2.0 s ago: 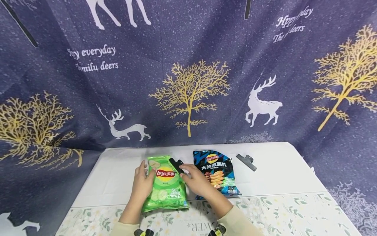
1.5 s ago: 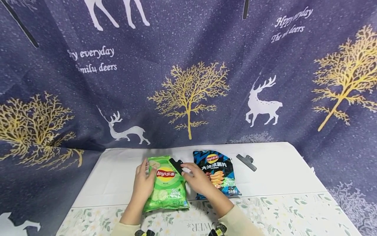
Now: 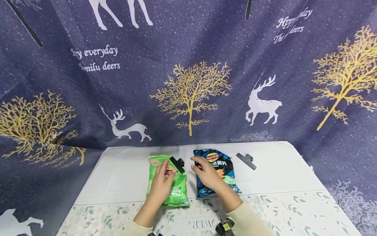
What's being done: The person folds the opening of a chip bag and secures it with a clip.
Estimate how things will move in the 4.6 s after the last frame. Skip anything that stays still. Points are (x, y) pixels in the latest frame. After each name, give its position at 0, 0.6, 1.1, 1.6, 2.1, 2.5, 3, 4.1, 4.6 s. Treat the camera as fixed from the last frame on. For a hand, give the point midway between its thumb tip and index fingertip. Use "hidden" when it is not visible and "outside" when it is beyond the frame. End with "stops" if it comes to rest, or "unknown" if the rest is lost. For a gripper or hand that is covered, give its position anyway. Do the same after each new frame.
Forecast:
left hand: (170, 164) (183, 163) (189, 165) (195, 166) (198, 171) (200, 174) stops
right hand: (190, 162) (199, 160) (206, 159) (213, 157) (218, 157) (223, 156) (226, 157) (230, 156) (231, 155)

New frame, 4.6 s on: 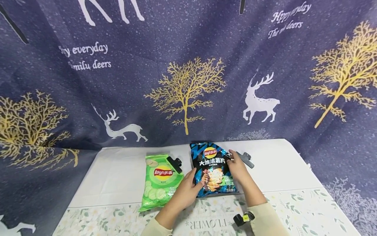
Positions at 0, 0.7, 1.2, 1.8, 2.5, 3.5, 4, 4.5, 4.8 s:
blue and black chip bag: (212, 168) (210, 164) (208, 159) (208, 158) (207, 157) (205, 160) stops
left hand: (198, 174) (196, 170) (194, 165) (193, 164) (191, 163) (179, 147) (182, 138) (188, 135) (193, 133)
right hand: (229, 155) (229, 151) (226, 147) (225, 147) (223, 148) (221, 149) stops

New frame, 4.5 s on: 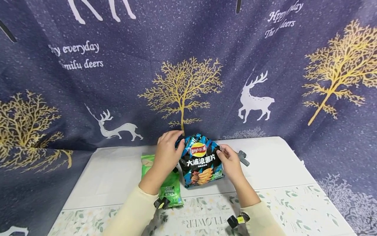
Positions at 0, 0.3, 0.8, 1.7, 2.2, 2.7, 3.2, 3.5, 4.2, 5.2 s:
left hand: (183, 136) (188, 134) (193, 137) (191, 139) (189, 141) (189, 143) (192, 143) stops

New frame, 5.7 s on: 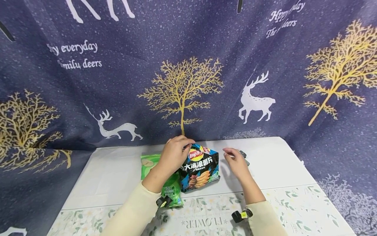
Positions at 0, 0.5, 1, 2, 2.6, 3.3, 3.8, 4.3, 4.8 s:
dark gray bag clip: (241, 157) (241, 157) (239, 157) (239, 156) (238, 158) (236, 159) (236, 159) (235, 156) (233, 152)
right hand: (224, 152) (230, 151) (238, 151) (241, 155) (242, 157) (240, 157) (239, 155) (239, 152) (236, 150)

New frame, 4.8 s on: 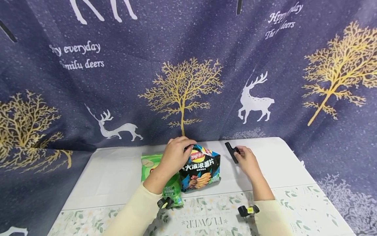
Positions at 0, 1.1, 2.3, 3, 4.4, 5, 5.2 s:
dark gray bag clip: (233, 152) (222, 150) (218, 151) (216, 151) (212, 153) stops
right hand: (236, 150) (225, 149) (221, 151) (220, 149) (216, 150) stops

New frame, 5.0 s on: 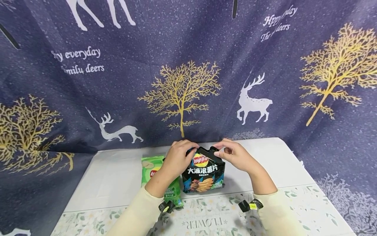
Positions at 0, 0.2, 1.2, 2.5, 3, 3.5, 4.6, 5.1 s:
dark gray bag clip: (211, 155) (211, 155) (212, 154) (214, 153) (213, 152) (213, 150) stops
left hand: (198, 150) (198, 150) (194, 145) (184, 154) (185, 160) (185, 163) stops

